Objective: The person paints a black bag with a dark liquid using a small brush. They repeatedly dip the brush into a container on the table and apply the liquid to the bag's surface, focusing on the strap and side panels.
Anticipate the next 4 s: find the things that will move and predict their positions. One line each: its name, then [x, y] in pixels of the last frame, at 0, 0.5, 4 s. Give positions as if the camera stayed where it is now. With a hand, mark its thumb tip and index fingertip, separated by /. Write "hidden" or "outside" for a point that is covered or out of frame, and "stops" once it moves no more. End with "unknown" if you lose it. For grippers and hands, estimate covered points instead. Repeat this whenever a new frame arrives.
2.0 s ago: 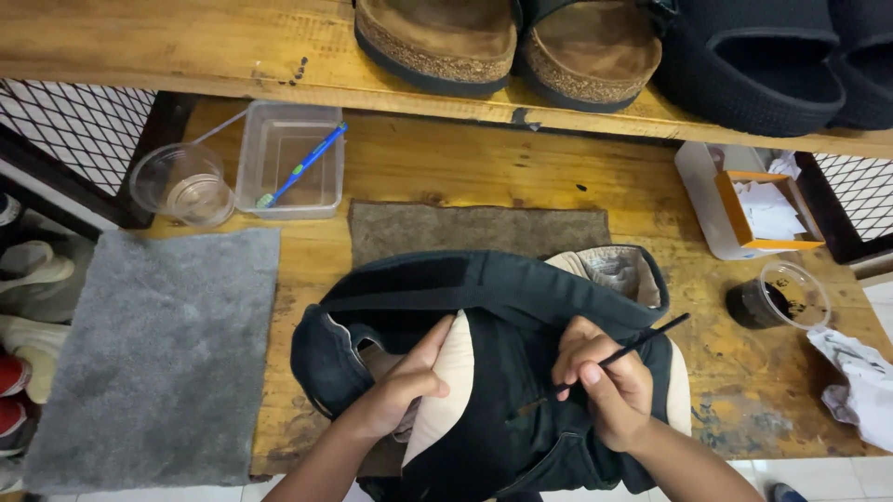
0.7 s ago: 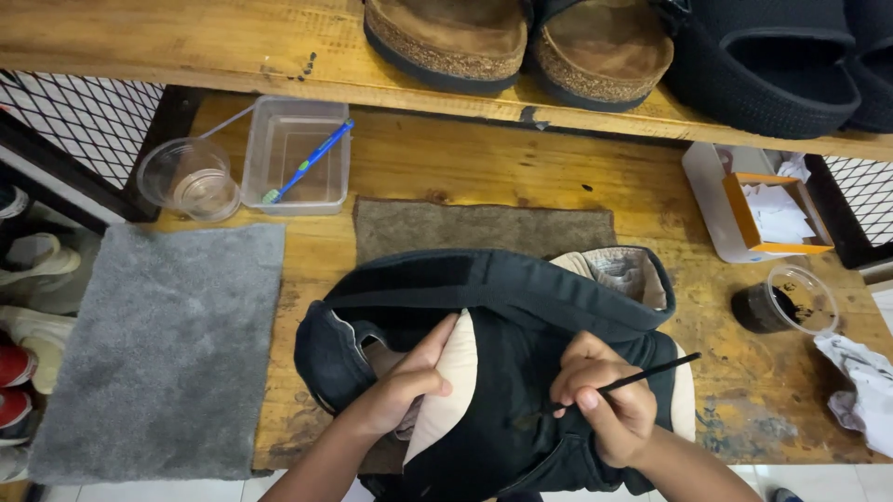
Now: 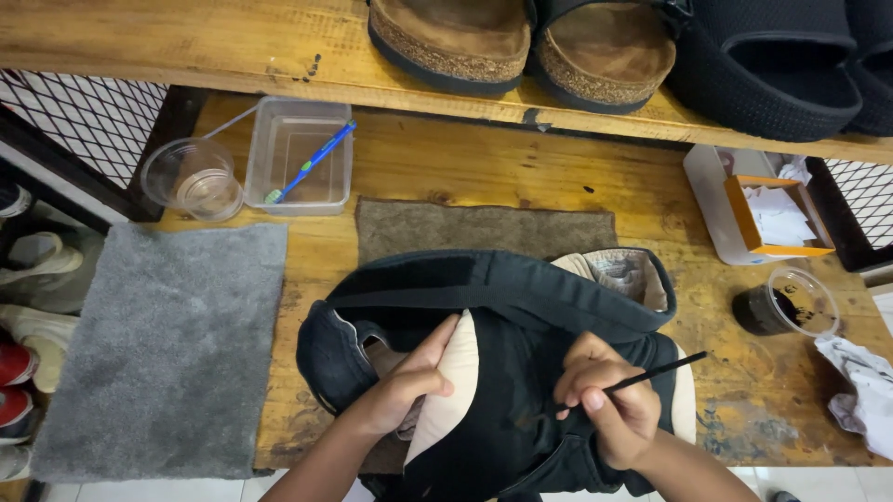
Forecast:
thin black paintbrush: [615, 386] [611, 392] [867, 306]
left hand: [448, 385]/[473, 311] [450, 384]/[475, 309] [408, 394]/[424, 324]
right hand: [591, 389]/[569, 402] [588, 392]/[566, 404] [856, 296]/[827, 307]

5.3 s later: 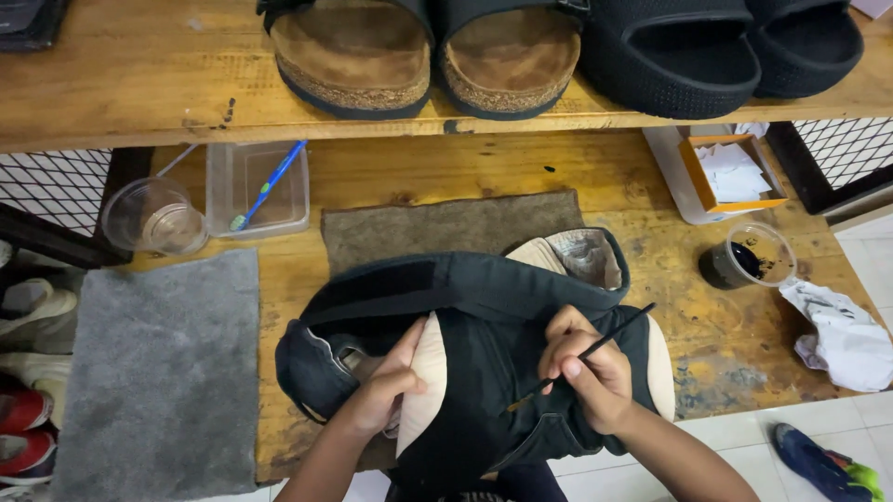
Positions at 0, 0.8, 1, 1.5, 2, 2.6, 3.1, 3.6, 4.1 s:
thin black paintbrush: [580, 357] [580, 363] [578, 361] [584, 364] [584, 372] [592, 369] [578, 472] [578, 461] [598, 401]
right hand: [569, 359]/[554, 376] [565, 366]/[549, 381] [563, 365]/[545, 380] [567, 368]/[550, 383] [569, 376]/[552, 389] [574, 374]/[555, 383] [568, 467]/[575, 471] [572, 467]/[565, 461] [576, 406]/[556, 410]

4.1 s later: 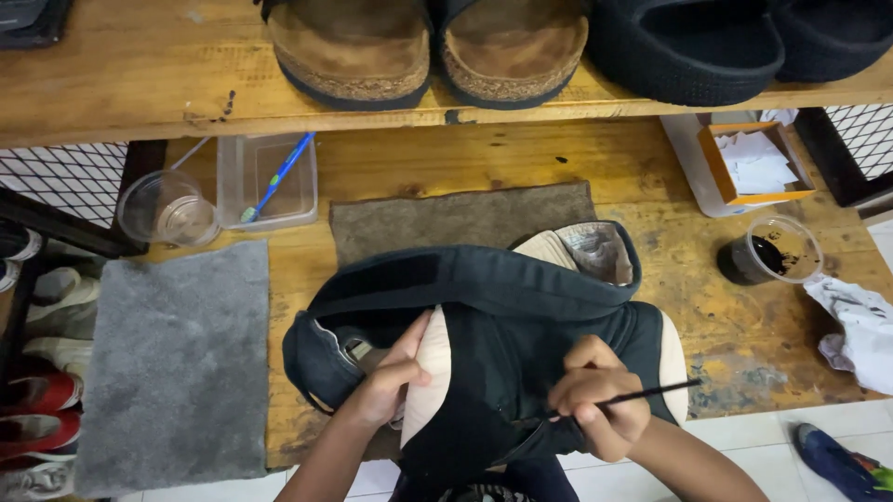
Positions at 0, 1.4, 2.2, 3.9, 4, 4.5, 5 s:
thin black paintbrush: [607, 402] [616, 414] [602, 419] hidden hidden outside [858, 254]
black bag with cream panels: [483, 363] [483, 362] [482, 363] [480, 362] [479, 361] [477, 341] [474, 341]
left hand: [426, 375]/[446, 307] [426, 375]/[446, 306] [427, 374]/[442, 308] [425, 377]/[445, 307] [422, 377]/[438, 309] [401, 374]/[415, 308] [401, 373]/[410, 311]
right hand: [583, 406]/[563, 409] [581, 412]/[564, 410] [571, 414]/[554, 411] [807, 430]/[814, 427] outside outside/[856, 275] [841, 242]/[807, 263]

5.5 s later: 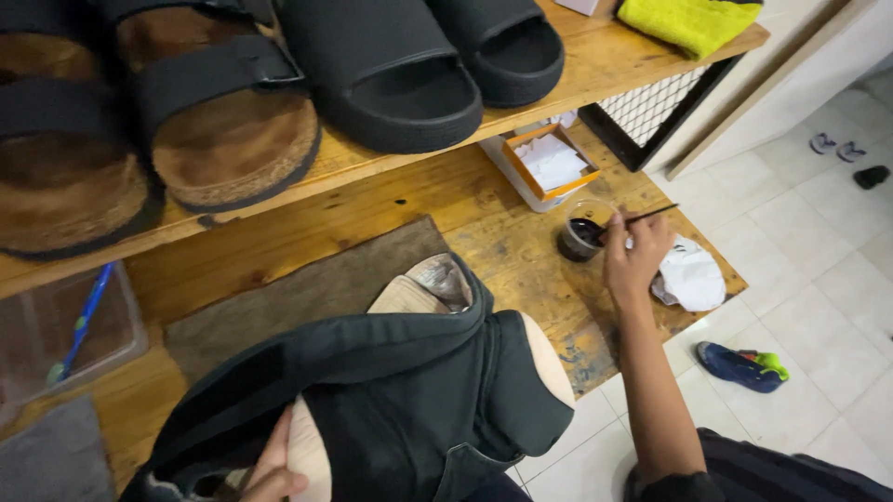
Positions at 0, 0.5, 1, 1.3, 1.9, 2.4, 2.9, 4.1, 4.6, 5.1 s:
thin black paintbrush: [635, 219] [658, 240] [430, 365] [370, 379] [389, 374] [398, 386] [395, 405] [390, 416] [389, 411] [389, 427]
black bag with cream panels: [374, 407] [369, 430] [364, 433] [363, 433] [351, 438] stops
left hand: [299, 479]/[302, 401] [306, 479]/[320, 388] [311, 486]/[325, 392] [312, 489]/[325, 392] stops
right hand: [621, 215]/[610, 232] [676, 247]/[670, 244] [424, 371]/[424, 392] [353, 392]/[357, 408] [362, 393]/[358, 406] [365, 407]/[365, 420] [360, 424]/[363, 434] [356, 430]/[357, 438] [353, 426]/[354, 432] [349, 444]/[351, 445]

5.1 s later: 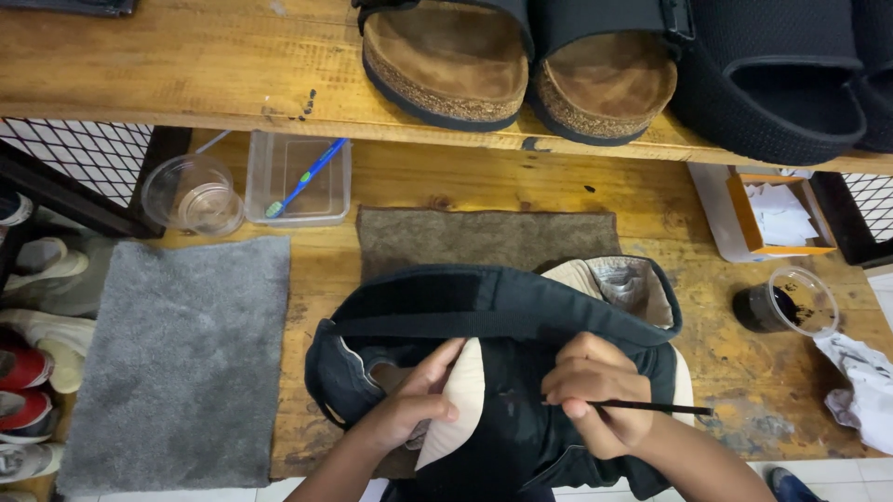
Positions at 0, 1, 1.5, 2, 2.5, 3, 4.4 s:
thin black paintbrush: [614, 404] [624, 401] [633, 410] [627, 466] [630, 437] [635, 396] [888, 315]
black bag with cream panels: [504, 385] [505, 385] [504, 385] [505, 384] [503, 385] [503, 388] [488, 375]
left hand: [455, 408]/[476, 332] [454, 411]/[477, 334] [454, 410]/[476, 335] [455, 410]/[477, 332] [455, 410]/[474, 334] [453, 410]/[474, 338] [419, 391]/[409, 355]
right hand: [573, 400]/[555, 399] [580, 390]/[562, 390] [596, 400]/[573, 396] [585, 456]/[563, 435] [584, 423]/[562, 415] [596, 391]/[575, 390] [885, 304]/[848, 310]

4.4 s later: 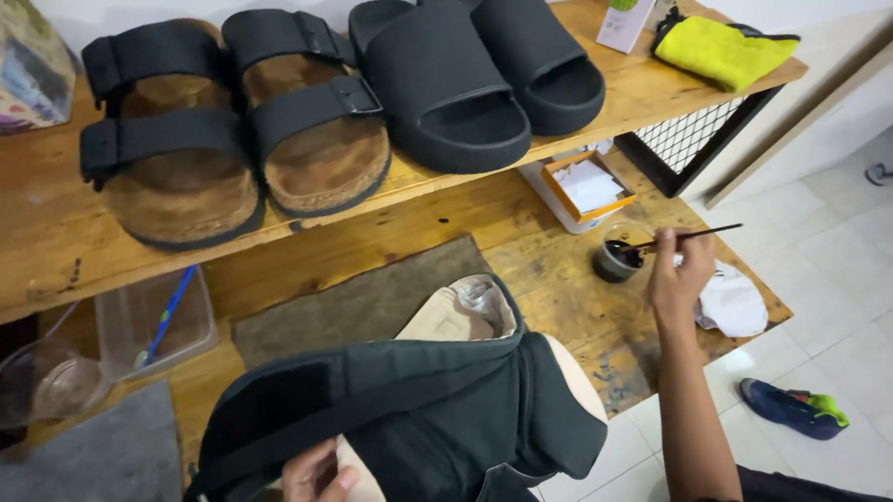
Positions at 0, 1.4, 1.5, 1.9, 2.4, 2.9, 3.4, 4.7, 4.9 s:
thin black paintbrush: [677, 237] [664, 235] [663, 234] [693, 250] [477, 394] [410, 405] [418, 400] [434, 418] [428, 426]
black bag with cream panels: [416, 425] [418, 425] [418, 425] [419, 430] [403, 437] [384, 445] [397, 440] [391, 441] [387, 443]
left hand: [351, 473]/[332, 442] [352, 474]/[358, 446] [352, 475]/[352, 443] [366, 468]/[350, 437] [372, 467]/[377, 438] [361, 479]/[358, 485] [370, 477]/[381, 456] [370, 476]/[381, 457] [367, 477]/[377, 466]
right hand: [670, 230]/[654, 243] [645, 231]/[639, 250] [645, 230]/[641, 248] [714, 246]/[702, 250] [462, 413]/[449, 420] [386, 421]/[380, 433] [398, 415]/[395, 427] [400, 442]/[400, 448] [394, 446]/[394, 451]

